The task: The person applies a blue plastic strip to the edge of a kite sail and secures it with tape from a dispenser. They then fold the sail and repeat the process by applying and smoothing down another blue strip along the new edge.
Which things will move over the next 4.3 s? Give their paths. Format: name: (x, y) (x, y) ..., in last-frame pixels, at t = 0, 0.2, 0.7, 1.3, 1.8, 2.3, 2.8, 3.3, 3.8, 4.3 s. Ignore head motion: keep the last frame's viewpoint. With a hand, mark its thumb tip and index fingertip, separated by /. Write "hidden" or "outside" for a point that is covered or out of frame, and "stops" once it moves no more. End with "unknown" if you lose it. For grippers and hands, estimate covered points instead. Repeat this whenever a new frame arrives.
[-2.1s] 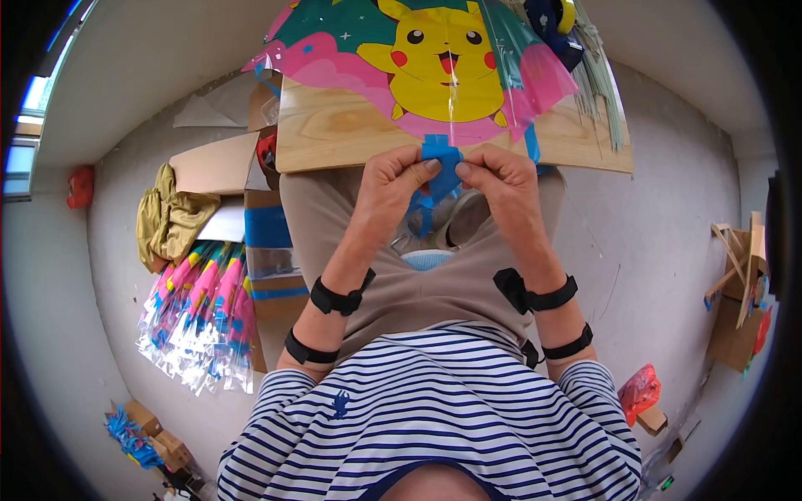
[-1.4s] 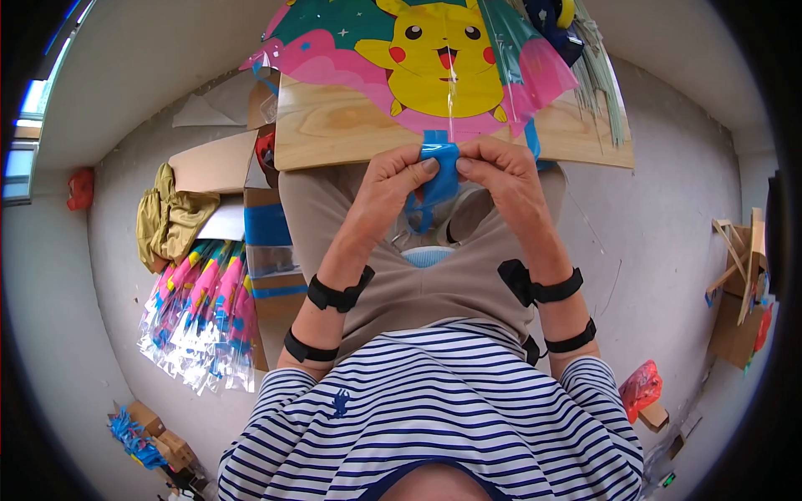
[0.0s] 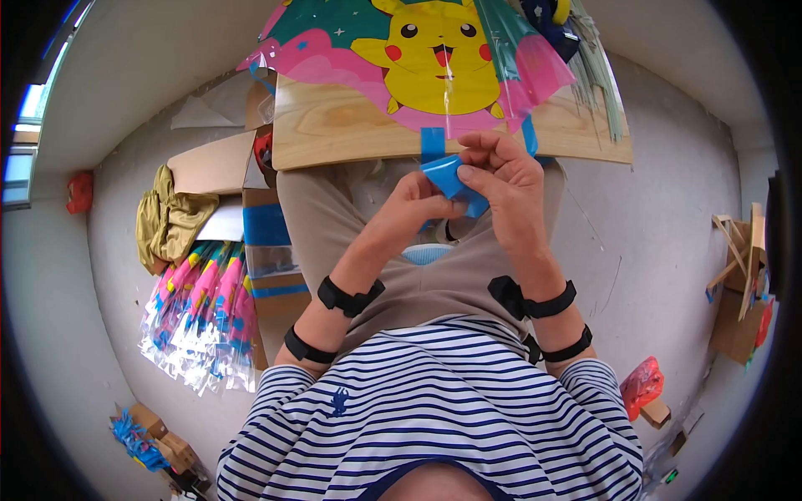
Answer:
blue plastic strip: (446, 175) (438, 162) (320, 148) (465, 162) (469, 145) (470, 145) (471, 146) (471, 145) (470, 142) (464, 138)
bunch of blue plastic strips: (471, 203) (455, 190) (450, 219) hidden hidden hidden hidden hidden hidden hidden
left hand: (461, 202)/(467, 183) (445, 170)/(454, 142) (227, 77)/(265, 54) (475, 166)/(486, 170) (455, 180)/(468, 149) stops
right hand: (465, 170)/(464, 140) (461, 182)/(455, 162) (466, 228)/(459, 224) (477, 155)/(469, 157) (469, 159)/(467, 168) (467, 167)/(466, 173) (471, 167)/(467, 167) (470, 166)/(466, 167) (487, 166)/(491, 163) (473, 131)/(480, 128)

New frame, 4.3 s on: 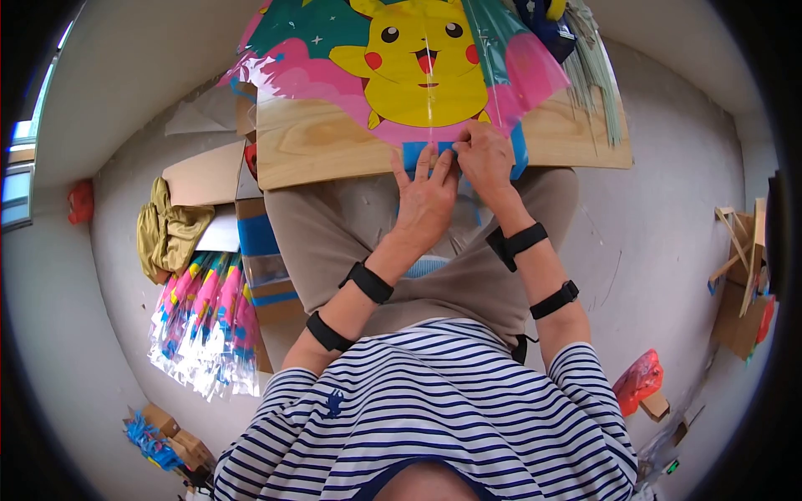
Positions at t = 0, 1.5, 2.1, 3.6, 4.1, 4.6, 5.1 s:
left hand: (439, 192)/(453, 161) (452, 200)/(455, 158) (452, 192)/(454, 162) (458, 200)/(458, 162) stops
right hand: (459, 143)/(466, 139) (458, 143)/(465, 139) (457, 142)/(466, 138) (588, 56)/(577, 60) (568, 47)/(568, 50) (568, 51)/(567, 52) (575, 57)/(582, 56)

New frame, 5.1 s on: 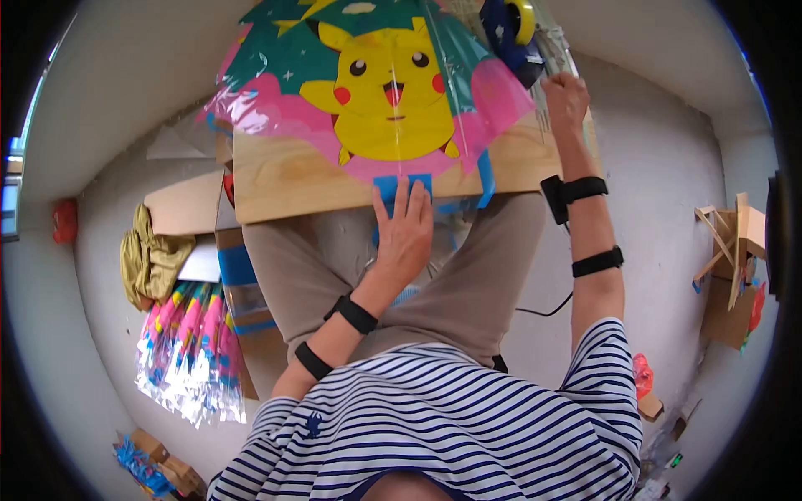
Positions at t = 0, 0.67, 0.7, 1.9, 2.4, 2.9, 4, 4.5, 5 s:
piece of clear tape: (545, 73) (399, 169) (399, 169) (401, 170) (400, 170) (401, 170) hidden hidden hidden
right hand: (542, 81)/(549, 79) (411, 159)/(411, 164) (410, 159)/(411, 164) (407, 160)/(404, 160) (407, 157)/(407, 158) (413, 154)/(410, 153) (425, 169)/(432, 166) (411, 162)/(423, 156) (541, 51)/(549, 55)

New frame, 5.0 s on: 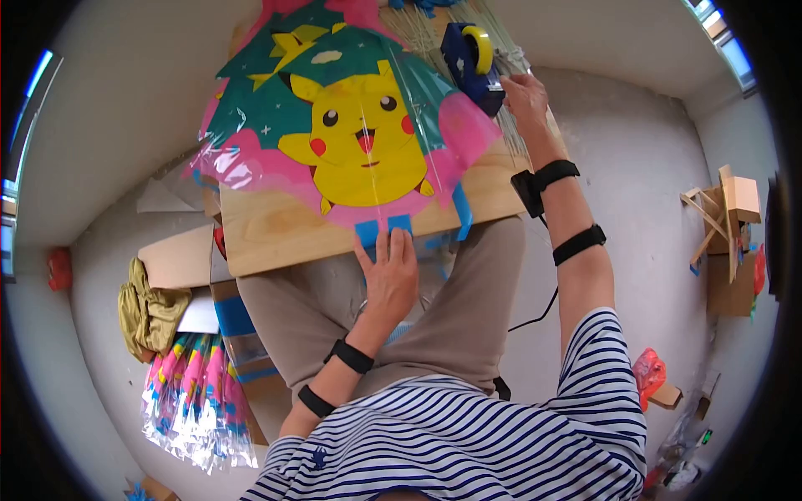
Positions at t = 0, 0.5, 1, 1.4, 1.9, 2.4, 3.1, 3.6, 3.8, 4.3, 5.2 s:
Pikachu kite sail: (356, 118) (356, 118) (356, 118) (356, 118) (356, 118) (356, 118) (356, 118) (356, 118) (356, 118) (356, 118) (356, 141)
piece of clear tape: hidden hidden hidden (499, 98) (511, 95) (396, 200) (381, 213) (380, 213) (380, 213) (380, 212) (379, 191)
right hand: (501, 78)/(509, 80) (501, 88)/(501, 95) (507, 98)/(505, 107) (499, 99)/(499, 99) (508, 104)/(511, 105) (411, 196)/(411, 200) (395, 201)/(398, 203) (395, 199)/(396, 200) (395, 200)/(397, 200) (398, 198)/(397, 197) (400, 183)/(398, 181)

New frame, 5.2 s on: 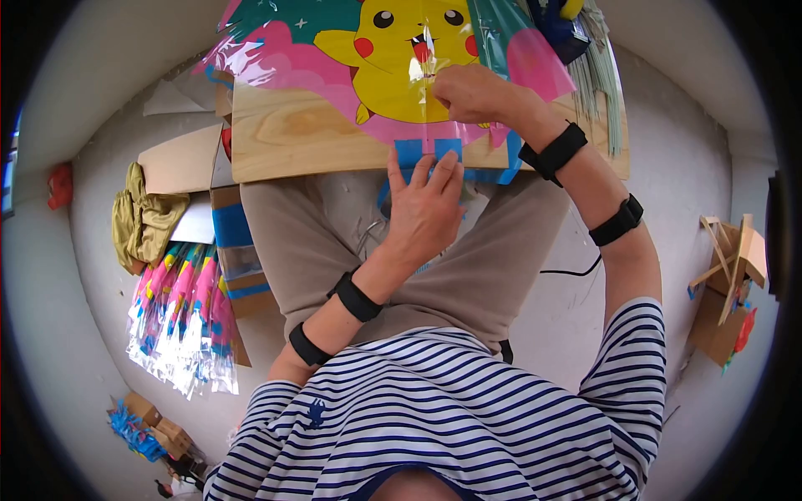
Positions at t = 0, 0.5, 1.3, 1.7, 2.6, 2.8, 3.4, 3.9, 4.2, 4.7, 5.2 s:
left hand: (457, 209)/(459, 170) (432, 128)/(439, 99) (429, 134)/(433, 105) (453, 128)/(438, 88) (432, 120)/(439, 83) (433, 122)/(438, 84) (455, 189)/(455, 148) (452, 192)/(454, 150) (447, 182)/(444, 129) unknown
right hand: (456, 104)/(454, 101) (460, 100)/(461, 97) (466, 109)/(470, 106) (465, 111)/(465, 108) (461, 105)/(461, 105) (461, 104)/(462, 104) (458, 102)/(461, 100) (451, 94)/(454, 93) (453, 95)/(455, 96) (464, 115)/(460, 114) (472, 133)/(470, 130)

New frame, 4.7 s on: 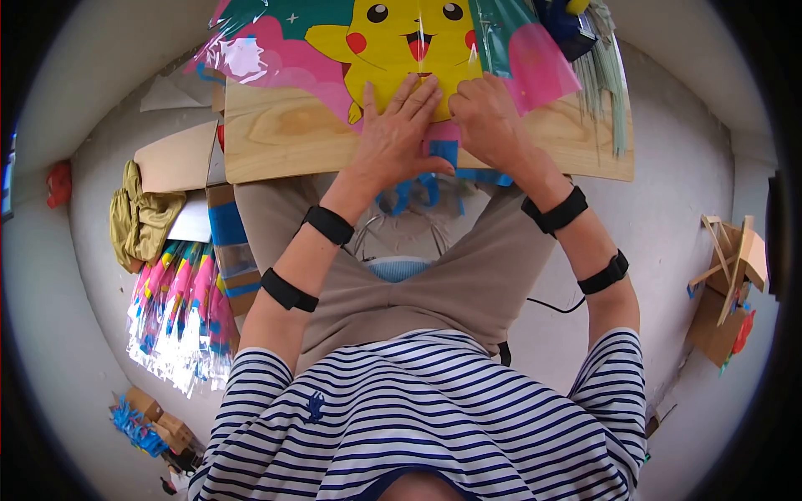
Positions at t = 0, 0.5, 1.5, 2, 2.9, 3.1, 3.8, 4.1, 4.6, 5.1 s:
right hand: (463, 114)/(459, 113) (471, 134)/(469, 131) (455, 128)/(456, 131) (451, 130)/(452, 132) (454, 127)/(448, 129) (454, 127)/(449, 129) (455, 128)/(449, 129) (454, 127)/(449, 127) (457, 126)/(451, 125) (452, 99)/(450, 96)

